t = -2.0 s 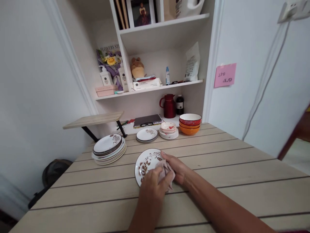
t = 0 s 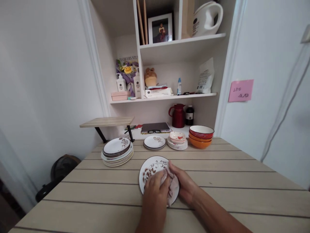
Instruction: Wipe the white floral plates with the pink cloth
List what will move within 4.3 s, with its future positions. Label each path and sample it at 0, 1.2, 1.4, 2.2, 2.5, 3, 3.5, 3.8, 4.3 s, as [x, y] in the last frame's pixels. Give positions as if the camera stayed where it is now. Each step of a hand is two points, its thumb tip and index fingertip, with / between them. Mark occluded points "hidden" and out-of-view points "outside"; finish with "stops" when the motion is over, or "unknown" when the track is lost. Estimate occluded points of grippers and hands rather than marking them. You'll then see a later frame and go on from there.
white floral plate with dark rim: [159, 181] [158, 182] [162, 174] [162, 174] [160, 178] [161, 176] [158, 180] [162, 170] [169, 162]
pink cloth: [170, 183] [155, 177] [163, 184] [154, 178] [158, 179] [154, 173] [167, 177] [164, 157] [162, 158]
left hand: [164, 187]/[170, 178] [149, 181]/[149, 170] [156, 187]/[161, 175] [150, 182]/[153, 172] [153, 184]/[159, 173] [148, 177]/[153, 165] [167, 182]/[175, 175] [161, 160]/[167, 151] [161, 164]/[164, 157]
right hand: [167, 162]/[160, 168] [167, 161]/[158, 166] [171, 158]/[162, 162] [172, 158]/[163, 161] [169, 159]/[161, 162] [169, 159]/[160, 163] [168, 160]/[157, 167] [172, 154]/[162, 155] [181, 152]/[171, 152]

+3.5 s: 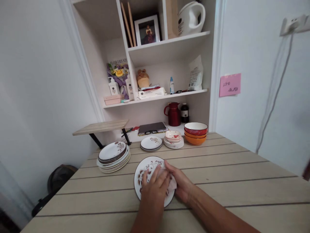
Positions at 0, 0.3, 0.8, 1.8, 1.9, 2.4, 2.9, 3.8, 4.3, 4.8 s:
white floral plate with dark rim: [155, 182] [159, 171] [165, 162] [162, 166] [159, 173] [167, 167] [161, 175] [168, 168] stops
pink cloth: [164, 178] [160, 158] [158, 159] [171, 169] [167, 168] [162, 167] [153, 163] [160, 164] stops
left hand: [165, 183]/[171, 175] [157, 162]/[163, 152] [157, 165]/[160, 158] [171, 172]/[174, 165] [167, 170]/[170, 162] [164, 173]/[166, 165] [152, 166]/[152, 157] [161, 170]/[160, 164] stops
right hand: [163, 160]/[153, 169] [168, 154]/[158, 156] [176, 151]/[167, 152] [172, 155]/[163, 159] [168, 157]/[158, 161] [176, 156]/[168, 157] [167, 160]/[161, 163] [176, 158]/[170, 158] stops

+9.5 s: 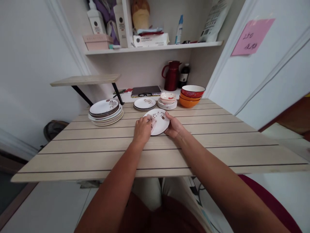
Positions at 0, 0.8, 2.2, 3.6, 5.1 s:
white floral plate with dark rim: [156, 122] [156, 122] [152, 127] stops
pink cloth: [151, 121] [151, 122] [158, 120] [154, 121] [150, 118]
left hand: [151, 125]/[153, 122] [150, 124]/[151, 123] [159, 126]/[162, 123] [153, 128]/[156, 125] [153, 127]/[159, 123]

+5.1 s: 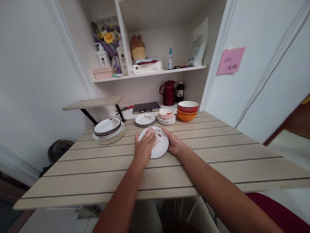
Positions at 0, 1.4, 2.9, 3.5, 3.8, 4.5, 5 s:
pink cloth: [150, 135] [154, 137] [152, 140] [150, 140] [158, 144] [160, 142] [146, 137]
left hand: [154, 143]/[159, 139] [159, 146]/[159, 136] [149, 141]/[148, 132] [149, 142]/[149, 135] [159, 147]/[162, 141] [159, 145]/[164, 139] [144, 140]/[146, 133]

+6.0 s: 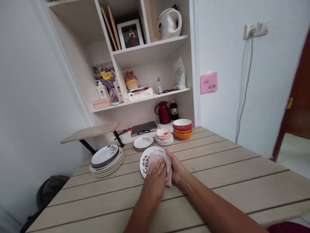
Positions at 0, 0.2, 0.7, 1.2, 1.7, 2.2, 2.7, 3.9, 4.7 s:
white floral plate with dark rim: [155, 165] [152, 170] [152, 171] [153, 167] [153, 167] [153, 168] stops
pink cloth: [161, 166] [158, 167] [149, 166] [154, 165] [157, 165] [158, 166] [156, 166] [148, 164] [157, 167]
left hand: [166, 178]/[168, 165] [160, 173]/[161, 159] [152, 169]/[148, 158] [157, 169]/[154, 160] [165, 175]/[160, 162] [166, 177]/[163, 164] [163, 177]/[161, 164] [155, 171]/[150, 160] [162, 177]/[164, 166]
right hand: [164, 150]/[154, 158] [160, 152]/[151, 159] [157, 156]/[152, 158] [160, 153]/[153, 157] [160, 155]/[153, 159] stops

